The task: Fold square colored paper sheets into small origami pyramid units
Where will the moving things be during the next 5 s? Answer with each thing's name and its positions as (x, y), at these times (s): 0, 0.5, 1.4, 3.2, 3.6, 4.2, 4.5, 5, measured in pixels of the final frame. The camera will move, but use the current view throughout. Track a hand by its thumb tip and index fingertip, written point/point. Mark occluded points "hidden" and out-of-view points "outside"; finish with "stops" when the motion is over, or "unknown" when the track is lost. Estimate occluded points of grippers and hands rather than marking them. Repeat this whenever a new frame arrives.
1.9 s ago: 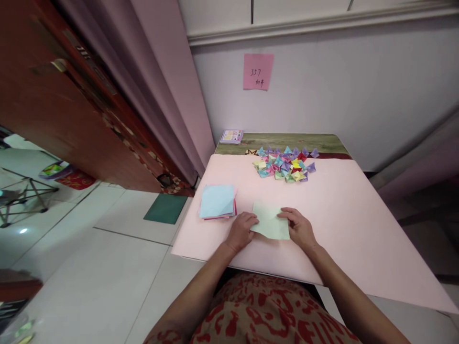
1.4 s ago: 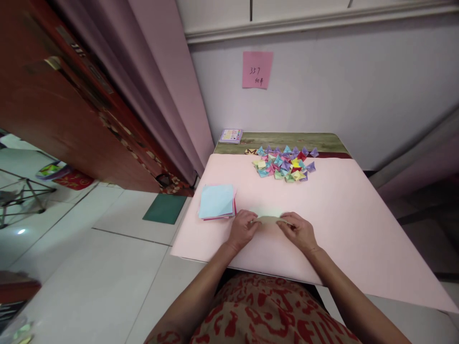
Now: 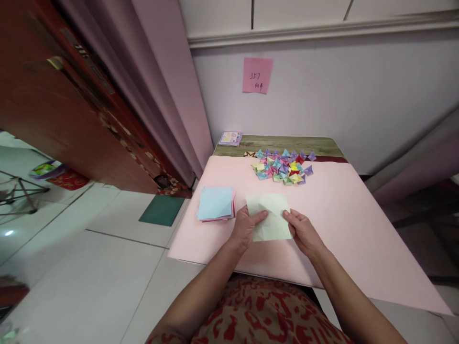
light green paper sheet: (270, 216) (274, 214) (270, 225) (275, 233) (273, 204) (268, 204) (263, 204) (275, 212)
left hand: (270, 212)/(265, 205) (262, 213)/(262, 207) (263, 237)/(272, 224) (263, 241)/(270, 244) (254, 220)/(251, 210) (273, 206)/(271, 203) (265, 203)/(269, 203) (282, 218)/(278, 209)
right hand: (284, 212)/(280, 215) (290, 214)/(285, 210) (280, 231)/(279, 223) (282, 225)/(284, 219) (281, 209)/(281, 205) (279, 208)/(281, 205) (274, 216)/(271, 211) (280, 212)/(279, 210)

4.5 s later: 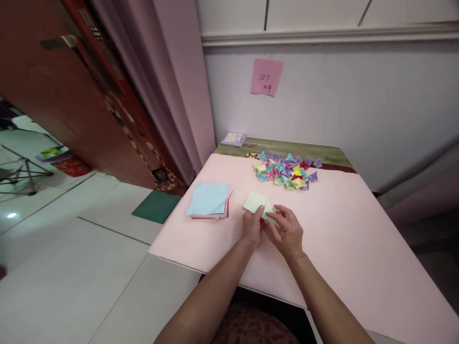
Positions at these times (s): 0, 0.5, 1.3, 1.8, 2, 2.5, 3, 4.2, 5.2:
light green paper sheet: (260, 205) (272, 216) (275, 211) (271, 216) (267, 215) (274, 213) (271, 212) (270, 216) (283, 214)
left hand: (262, 204)/(266, 206) (279, 222)/(276, 213) (269, 212)/(267, 209) (271, 211)/(275, 214) (266, 208)/(273, 212) (274, 214)/(271, 208) (268, 209)/(270, 209) (270, 213)/(268, 207) (277, 221)/(273, 222)
right hand: (270, 220)/(268, 214) (277, 216)/(276, 214) (276, 216)/(277, 212) (282, 217)/(282, 211) (282, 220)/(276, 215) (286, 214)/(286, 209) (287, 217)/(283, 211) (284, 216)/(281, 210) (289, 213)/(290, 219)

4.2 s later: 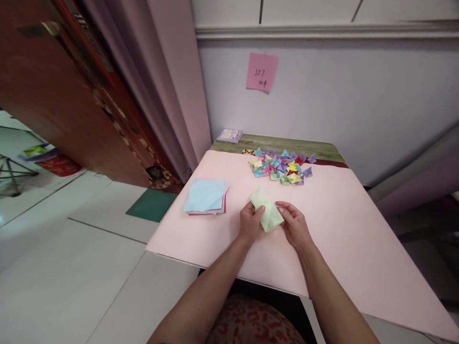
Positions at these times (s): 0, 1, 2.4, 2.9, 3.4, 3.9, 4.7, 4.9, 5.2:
light green paper sheet: (267, 210) (280, 208) (267, 212) (270, 206) stops
left hand: (267, 207)/(265, 201) (273, 214)/(270, 216) (270, 210)/(268, 212) (266, 205)/(267, 204) (270, 208)/(269, 206) (271, 208)/(271, 207) (268, 210)/(266, 202) stops
right hand: (280, 209)/(278, 205) (285, 207)/(286, 212) (280, 209)/(278, 210) (284, 207)/(287, 219) (281, 210)/(281, 209) (281, 209)/(285, 209) (276, 216)/(280, 212) stops

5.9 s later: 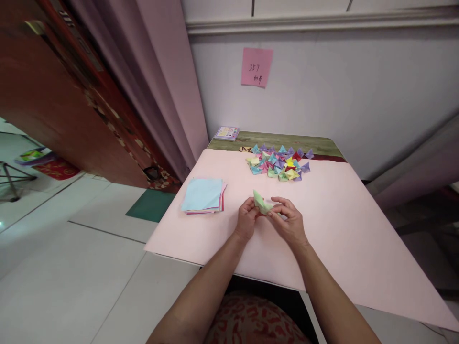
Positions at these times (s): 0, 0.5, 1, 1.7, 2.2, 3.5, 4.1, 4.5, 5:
light green paper sheet: (263, 204) (263, 204) (263, 205) (265, 205) (264, 205) (271, 204) (275, 203) (280, 205) (270, 203)
left hand: (262, 208)/(262, 201) (263, 209)/(264, 202) (264, 210)/(264, 202) (264, 208)/(264, 203) (262, 209)/(262, 201) (266, 210)/(269, 199) (269, 214)/(271, 201) (270, 213)/(273, 208) (272, 212)/(274, 216)
right hand: (270, 213)/(270, 214) (268, 214)/(274, 217) (269, 214)/(269, 207) (272, 212)/(270, 205) (266, 217)/(268, 211) (271, 214)/(271, 215) (274, 212)/(273, 208) (274, 211)/(280, 204) (279, 206)/(280, 202)

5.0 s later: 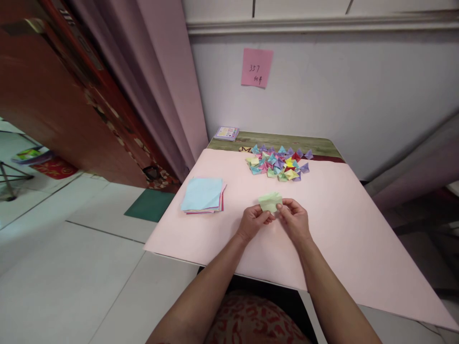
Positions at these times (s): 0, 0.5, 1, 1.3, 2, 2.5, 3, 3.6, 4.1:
left hand: (272, 212)/(273, 216) (267, 207)/(266, 208) (271, 211)/(269, 209) (270, 210)/(269, 209) (254, 200)/(267, 206) (270, 211)/(269, 205) (267, 207)/(271, 209) (269, 208)/(268, 208) (269, 208)/(266, 209)
right hand: (278, 206)/(280, 202) (275, 209)/(279, 195) (278, 209)/(274, 201) (280, 208)/(271, 208) (271, 212)/(271, 207) (272, 211)/(273, 202) (272, 211)/(271, 209) (271, 209)/(271, 205) (272, 209)/(273, 204)

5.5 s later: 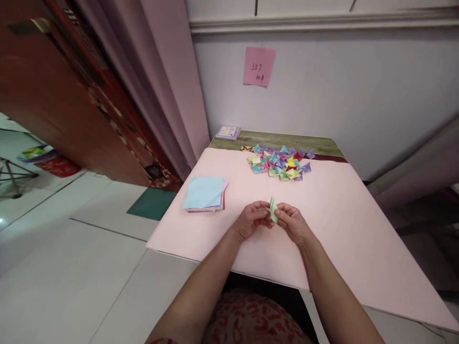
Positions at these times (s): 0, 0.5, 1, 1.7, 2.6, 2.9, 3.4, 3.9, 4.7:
left hand: (270, 212)/(272, 208) (271, 214)/(271, 217) (268, 211)/(268, 216) (269, 209)/(268, 207) (268, 210)/(267, 206) (265, 208)/(265, 209) (270, 211)/(266, 200) (270, 212)/(268, 206) (272, 211)/(267, 210)
right hand: (275, 211)/(275, 213) (276, 212)/(274, 216) (278, 210)/(277, 216) (273, 210)/(273, 207) (271, 210)/(271, 207) (273, 208)/(273, 208) (272, 210)/(273, 202) (271, 210)/(270, 206) (273, 208)/(273, 203)

